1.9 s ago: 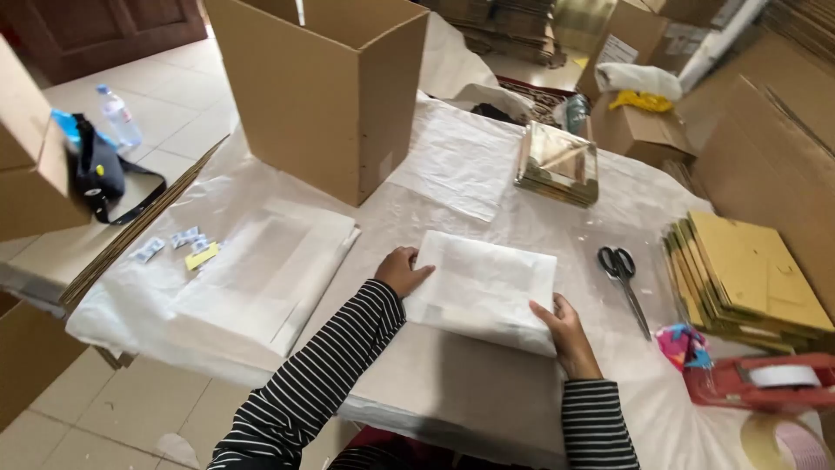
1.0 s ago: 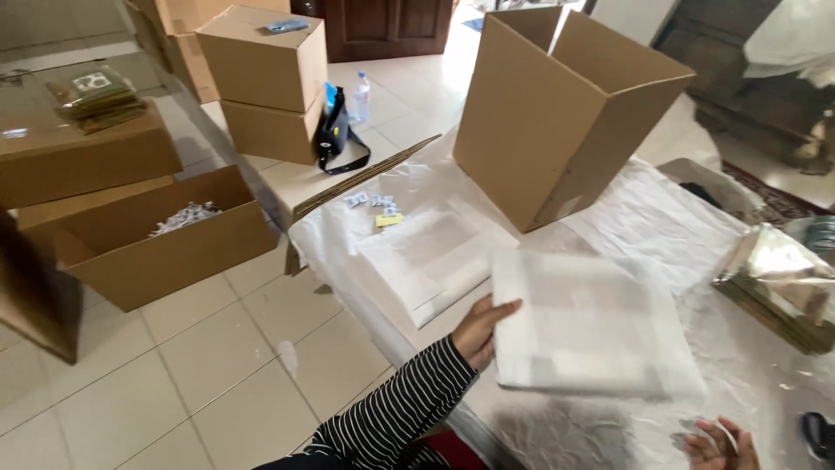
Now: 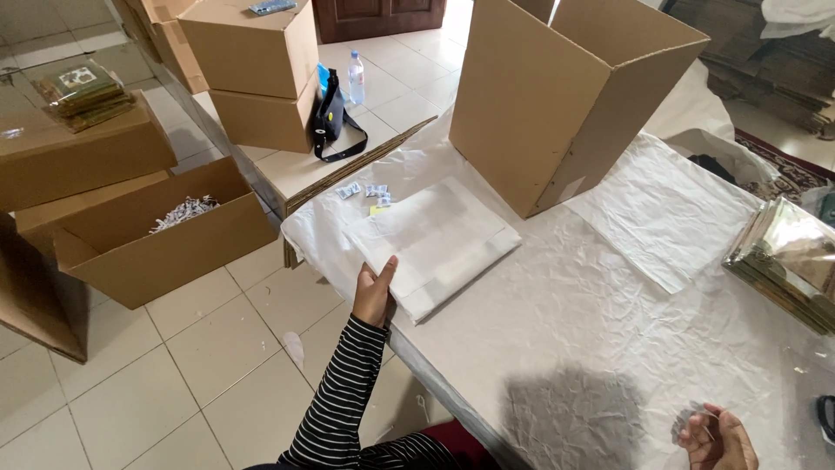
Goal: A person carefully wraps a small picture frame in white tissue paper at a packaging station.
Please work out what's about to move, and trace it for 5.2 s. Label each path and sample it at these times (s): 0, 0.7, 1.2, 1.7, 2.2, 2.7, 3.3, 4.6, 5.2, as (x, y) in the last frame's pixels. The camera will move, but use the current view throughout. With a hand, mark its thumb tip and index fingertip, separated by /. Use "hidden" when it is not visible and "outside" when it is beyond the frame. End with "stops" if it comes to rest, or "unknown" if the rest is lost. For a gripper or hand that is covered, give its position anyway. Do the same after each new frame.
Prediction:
white tissue paper sheet: (665, 211) (665, 211) (665, 211) (665, 211) (665, 211) (665, 211) (678, 189) (695, 181) (739, 178)
left hand: (393, 257)/(386, 267) (404, 265)/(367, 243) (667, 354)/(670, 312) (660, 305)/(658, 277) (661, 304)/(658, 260) (655, 308)/(651, 267) (643, 282)/(643, 267) (611, 243)/(593, 216) (610, 243)/(592, 217)
right hand: (726, 411)/(707, 408) (719, 407)/(705, 402) (729, 409)/(716, 403) (734, 408)/(720, 404) (699, 397)/(691, 398) (670, 291)/(700, 282) (670, 230)/(681, 215) (720, 218)/(720, 204) (815, 219)/(817, 200)

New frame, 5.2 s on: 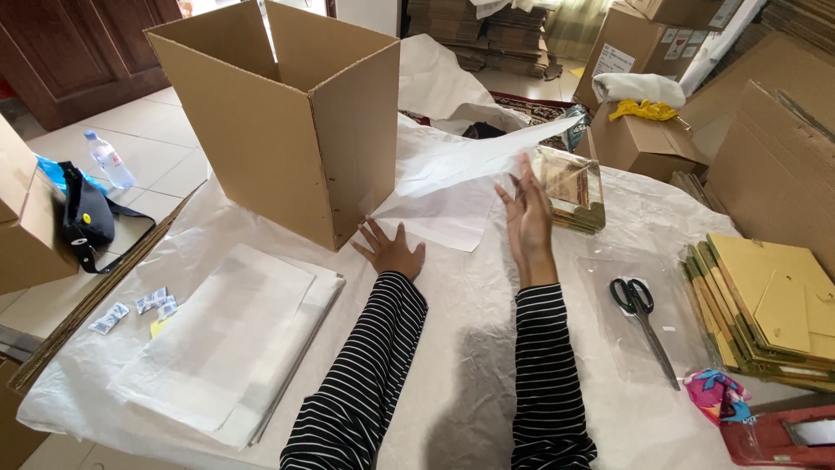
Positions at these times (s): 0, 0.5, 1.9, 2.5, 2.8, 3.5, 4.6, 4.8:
white tissue paper sheet: (472, 159) (526, 158) (512, 353) (498, 371) (485, 349) (475, 310) stops
left hand: (422, 243)/(399, 225) (422, 242)/(398, 219) (404, 224)/(415, 227) (422, 260)/(426, 241) (422, 256)/(427, 239) (421, 249)/(421, 228) stops
right hand: (528, 175)/(526, 157) (577, 185)/(606, 144) outside/(427, 449) (541, 366)/(543, 319) (582, 212)/(582, 213) (613, 190)/(614, 203) (596, 165)/(591, 191) (625, 172)/(598, 198)

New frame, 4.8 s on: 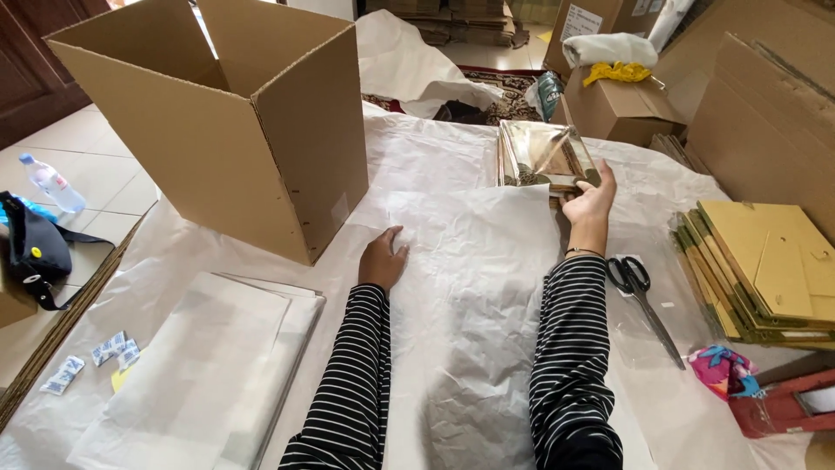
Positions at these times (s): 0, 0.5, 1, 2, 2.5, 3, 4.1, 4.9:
white tissue paper sheet: (463, 326) (463, 326) (463, 326) (463, 326) (463, 326) (463, 326) (492, 326) (491, 312)
picture frame with green corners: (548, 153) (548, 152) (557, 163) (543, 182) (528, 366) (512, 366) (495, 315) (492, 305)
left hand: (405, 249)/(401, 230) (404, 248)/(400, 229) (404, 249)/(399, 230) (406, 250)/(402, 229) (409, 256)/(407, 234) (410, 250)/(409, 227) (409, 288)/(410, 256) (421, 285)/(415, 272)
right hand: (604, 150)/(579, 177) (615, 156)/(582, 169) (571, 173)/(590, 177) (630, 183)/(647, 152) (594, 345)/(594, 314) (566, 344)/(556, 320) (547, 293)/(550, 281) (545, 324)/(563, 321)

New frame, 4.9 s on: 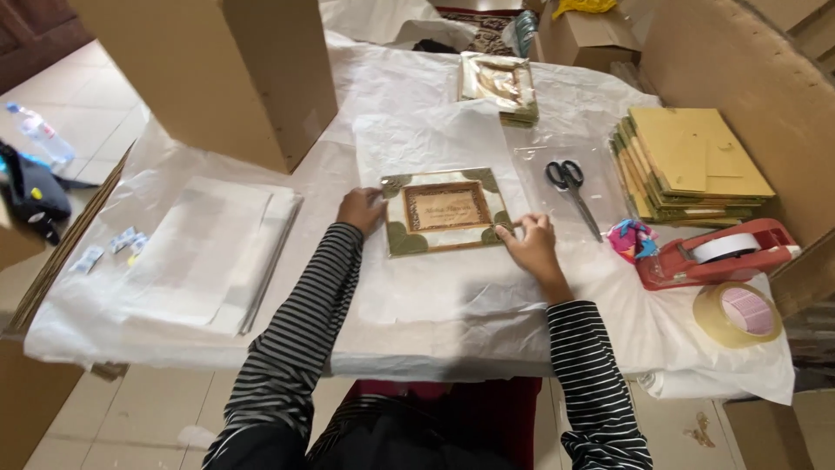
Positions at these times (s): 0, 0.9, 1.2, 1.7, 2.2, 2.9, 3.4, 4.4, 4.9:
white tissue paper sheet: (441, 211) (441, 216) (427, 253) (426, 257) (426, 257) (415, 255) (415, 253) (414, 259) (410, 258)
picture frame with green corners: (445, 209) (445, 213) (433, 247) (429, 252) (422, 250) stops
left hand: (388, 202)/(383, 193) (395, 230)/(386, 203) (369, 265)/(370, 234) (365, 307)/(359, 259) (367, 305)/(354, 250) (472, 264)/(477, 218) (501, 191)/(497, 165) (499, 156)/(490, 155) (478, 141)/(480, 143)
right hand: (495, 228)/(512, 228) (493, 243)/(508, 236) (487, 291)/(501, 278) (489, 292)/(499, 294) (490, 294)/(506, 274) (510, 315)/(491, 273) (501, 316)/(495, 283) (504, 351)/(498, 317) (517, 352)/(497, 319)

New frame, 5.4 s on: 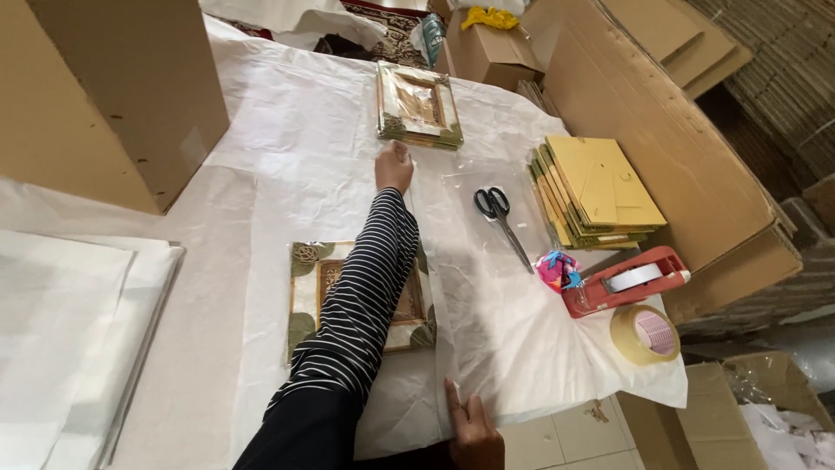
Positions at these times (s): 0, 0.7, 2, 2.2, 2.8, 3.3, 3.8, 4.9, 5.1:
white tissue paper sheet: (342, 300) (342, 295) (342, 294) (342, 295) (345, 293) (350, 291) (359, 300) stops
left hand: (406, 154)/(406, 150) (420, 169)/(417, 163) (424, 176)/(411, 168) (418, 169)/(410, 167) (412, 157)/(406, 165) (438, 155)/(413, 137) (464, 319)/(455, 262) (446, 342)/(443, 259) (446, 347)/(440, 259)
right hand: (472, 410)/(451, 379) (469, 421)/(454, 380) (463, 428)/(448, 379) (469, 424)/(450, 379) (475, 425)/(453, 379) (467, 424)/(447, 380) (468, 423)/(452, 383) (450, 445)/(456, 400) (460, 405)/(467, 346)

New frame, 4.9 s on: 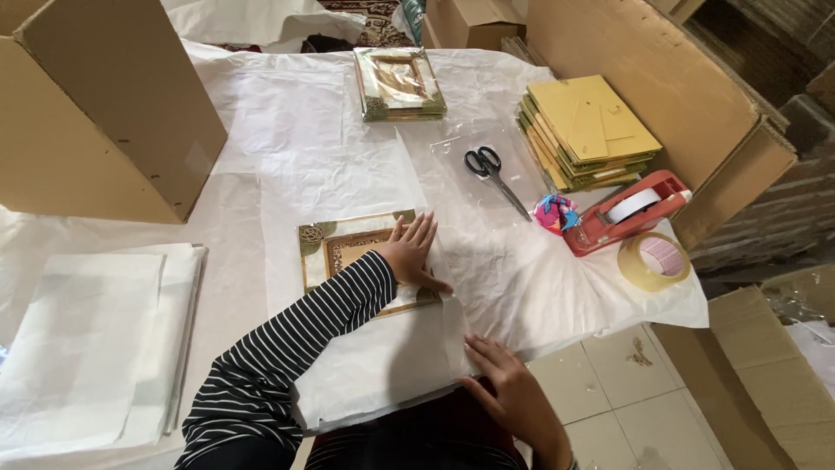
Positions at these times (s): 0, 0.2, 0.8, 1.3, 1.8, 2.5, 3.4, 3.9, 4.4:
left hand: (450, 296)/(437, 221) (449, 299)/(434, 222) (452, 302)/(428, 229) (450, 302)/(426, 227) (443, 302)/(425, 219) (451, 299)/(432, 225) (453, 303)/(431, 223) (454, 299)/(447, 235) (436, 318)/(442, 270)
right hand: (461, 382)/(462, 343) (459, 341)/(461, 291) (414, 236)/(423, 208) (384, 188)/(400, 169) (373, 154)/(386, 131) (428, 367)/(453, 295) (426, 384)/(458, 330) (475, 380)/(470, 353) (442, 279)/(439, 249)

